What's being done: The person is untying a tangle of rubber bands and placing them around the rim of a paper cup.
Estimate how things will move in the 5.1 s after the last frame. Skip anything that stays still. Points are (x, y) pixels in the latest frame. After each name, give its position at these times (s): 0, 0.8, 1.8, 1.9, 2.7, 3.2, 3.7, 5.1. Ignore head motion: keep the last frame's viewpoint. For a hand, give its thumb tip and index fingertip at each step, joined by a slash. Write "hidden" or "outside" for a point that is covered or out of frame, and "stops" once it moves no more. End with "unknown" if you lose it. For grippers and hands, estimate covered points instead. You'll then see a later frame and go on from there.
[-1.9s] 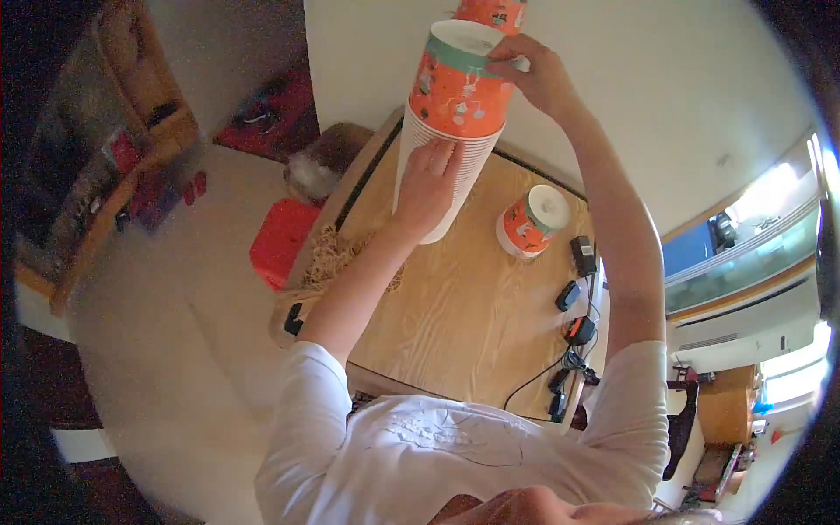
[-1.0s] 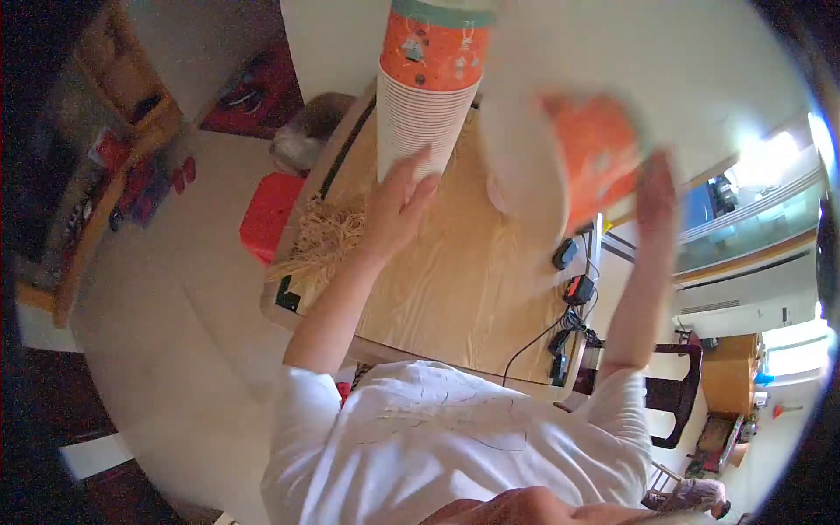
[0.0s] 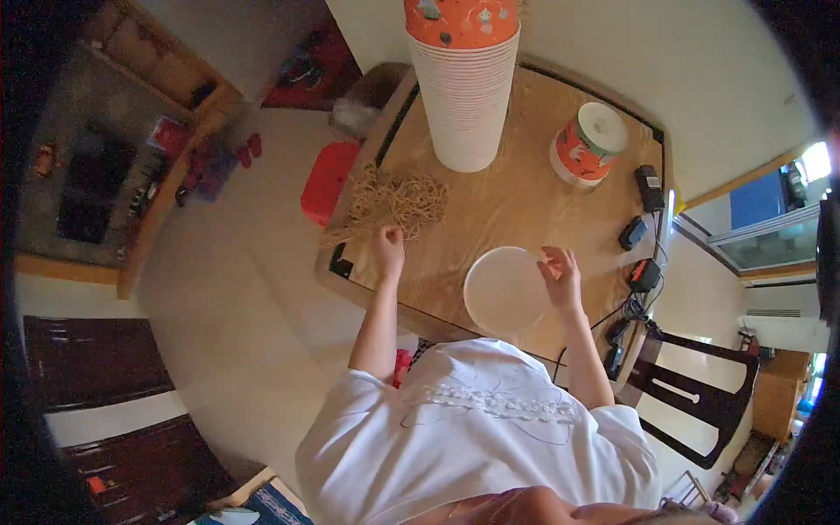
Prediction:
orange paper bucket cup with white inside: (505, 290) (505, 290) (505, 290) (505, 290) (505, 290) (499, 292) (501, 293) (477, 301)
thin tan twine strand: (390, 228) (336, 177) (501, 299) (501, 302) (507, 288) (507, 288) (508, 288) (502, 274)
left hand: (382, 235)/(378, 235) (342, 201)/(340, 202) (491, 311)/(493, 297) (492, 307)/(493, 296) (502, 291)/(501, 289) (505, 289)/(504, 287) (504, 288)/(504, 291) (494, 274)/(491, 274)
right hand: (530, 264)/(534, 248) (556, 282)/(556, 272) (507, 310)/(506, 305) (516, 306)/(514, 302) (513, 300)/(514, 289) (523, 296)/(525, 288) (517, 295)/(518, 290) (521, 286)/(519, 276)

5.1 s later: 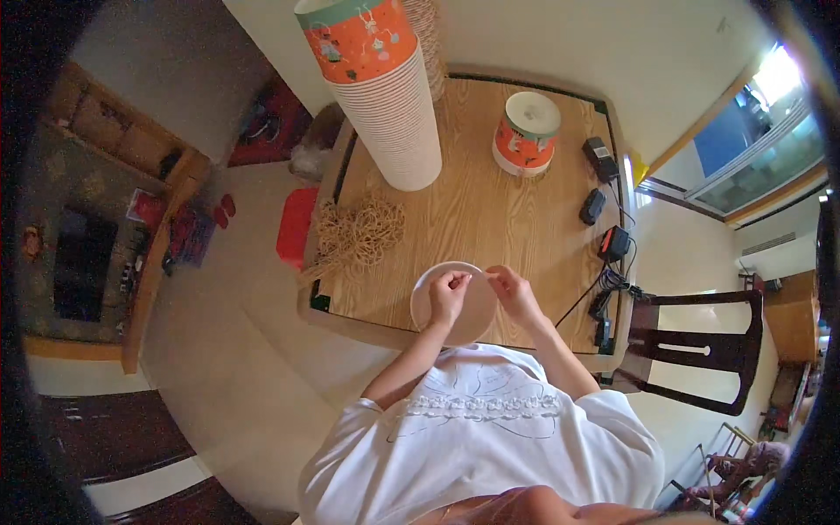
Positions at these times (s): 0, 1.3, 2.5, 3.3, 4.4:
orange paper bucket cup with white inside: (454, 303) (453, 304) (448, 303) (449, 297) (501, 304)
thin tan twine strand: (475, 274) (475, 271) (469, 268) (471, 256) (476, 259)
left hand: (468, 276)/(465, 277) (471, 276)/(469, 277) (464, 273)/(461, 275) (458, 274)/(460, 251) (477, 264)/(480, 265)
right hand: (494, 282)/(491, 273) (485, 272)/(479, 270) (475, 266)/(469, 266) (471, 258)/(469, 261) (478, 255)/(473, 254)

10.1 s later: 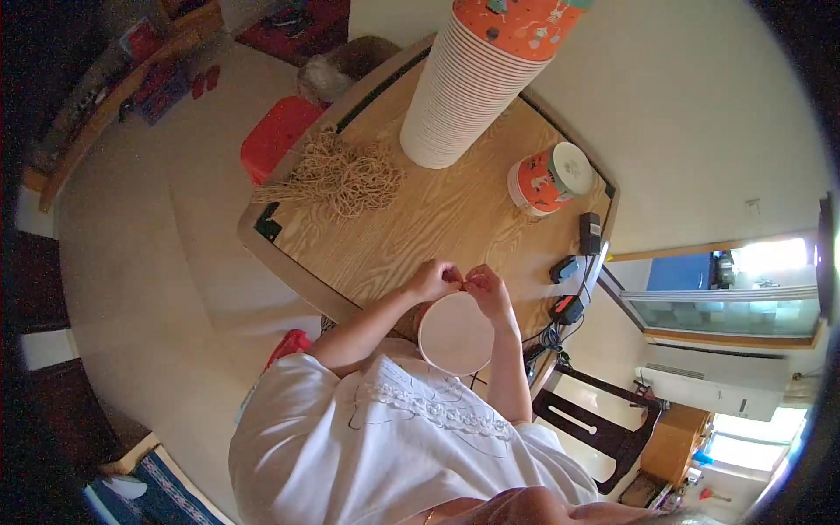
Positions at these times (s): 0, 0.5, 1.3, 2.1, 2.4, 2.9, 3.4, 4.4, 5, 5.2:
left hand: (458, 285)/(458, 281) (453, 269)/(455, 270) (453, 274)/(451, 279) (453, 275)/(453, 278) (452, 277)/(452, 278) (454, 276)/(453, 279) (454, 280)/(452, 282) (450, 273)/(448, 272) (461, 265)/(460, 263) (462, 266)/(459, 264)
right hand: (466, 284)/(469, 279) (461, 283)/(464, 282) (463, 284)/(464, 283) (461, 282)/(462, 284) (461, 282)/(462, 283) (462, 280)/(462, 283) (462, 280)/(462, 280) (470, 276)/(467, 279) stops

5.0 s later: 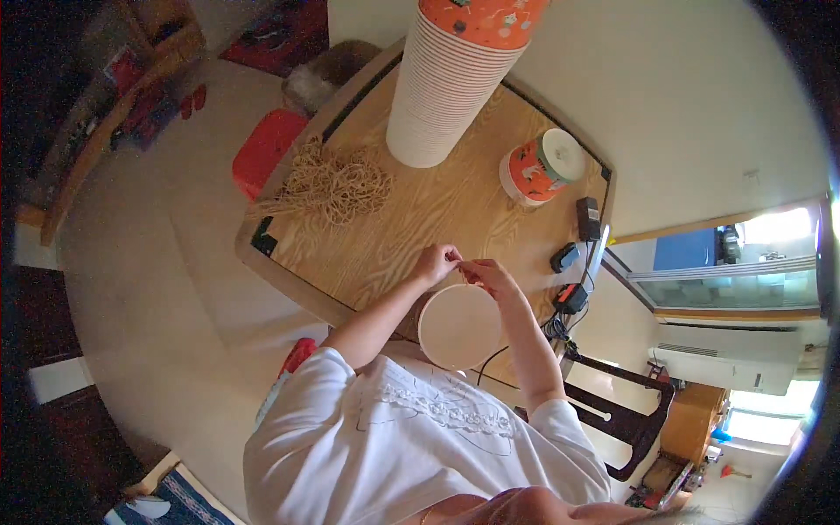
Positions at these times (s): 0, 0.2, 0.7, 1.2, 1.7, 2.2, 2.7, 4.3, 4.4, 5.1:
orange paper bucket cup with white inside: (459, 325) (461, 326) (460, 329) (459, 332) (457, 335) (460, 328) (460, 319) (448, 294) (448, 294) (433, 288)
thin tan twine strand: (461, 264) (463, 266) (467, 277) (461, 284) (462, 288) (463, 285) (467, 307) (416, 312) (423, 318) (410, 305)
left hand: (459, 262)/(457, 260) (460, 263)/(457, 261) (462, 278)/(464, 271) (453, 283)/(454, 279) (457, 287)/(457, 283) (446, 287)/(446, 286) (460, 284)/(460, 283) (403, 278)/(414, 264) (409, 282)/(417, 271) (408, 298)/(407, 294)
right hand: (463, 263)/(461, 272) (465, 269)/(465, 277) (469, 280)/(467, 286) (467, 287)/(468, 293) (465, 291)/(466, 296) (478, 288)/(478, 289) (481, 315)/(479, 308) (439, 346)/(432, 335) (442, 339)/(437, 328) (469, 284)/(476, 276)

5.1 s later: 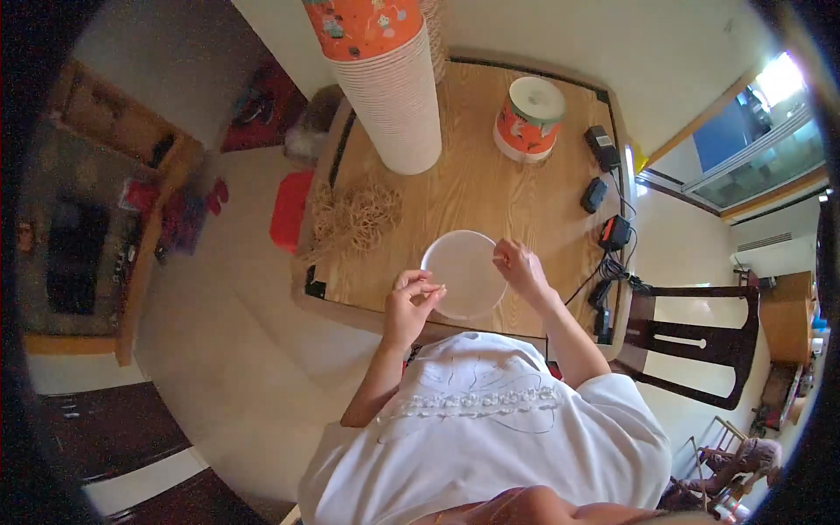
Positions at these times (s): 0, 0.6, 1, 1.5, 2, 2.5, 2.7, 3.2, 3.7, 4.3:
orange paper bucket cup with white inside: (465, 274) (455, 289) (455, 289) (455, 289) (454, 290) (452, 292) (452, 293) (449, 293) (477, 295) (506, 302)
thin tan twine strand: (444, 297) (467, 302) (463, 297) (469, 291) (470, 280) (469, 266) (469, 265) (473, 260) (476, 250) (490, 260)
left hand: (439, 291)/(437, 288) (466, 305)/(465, 305) (458, 305)/(456, 300) (463, 296)/(462, 291) (468, 284)/(468, 282) (467, 267)/(466, 266) (470, 265)/(468, 266) (469, 265)/(466, 263) (467, 255)/(464, 250) (488, 257)/(490, 258)
right hand: (497, 258)/(501, 248) (478, 312)/(473, 296) (482, 294)/(480, 291) (481, 292)/(481, 288) (479, 280)/(481, 280) (489, 255)/(484, 253) (487, 258)/(482, 254) (482, 261)/(479, 257) (488, 243)/(489, 243) (490, 250)/(489, 249)

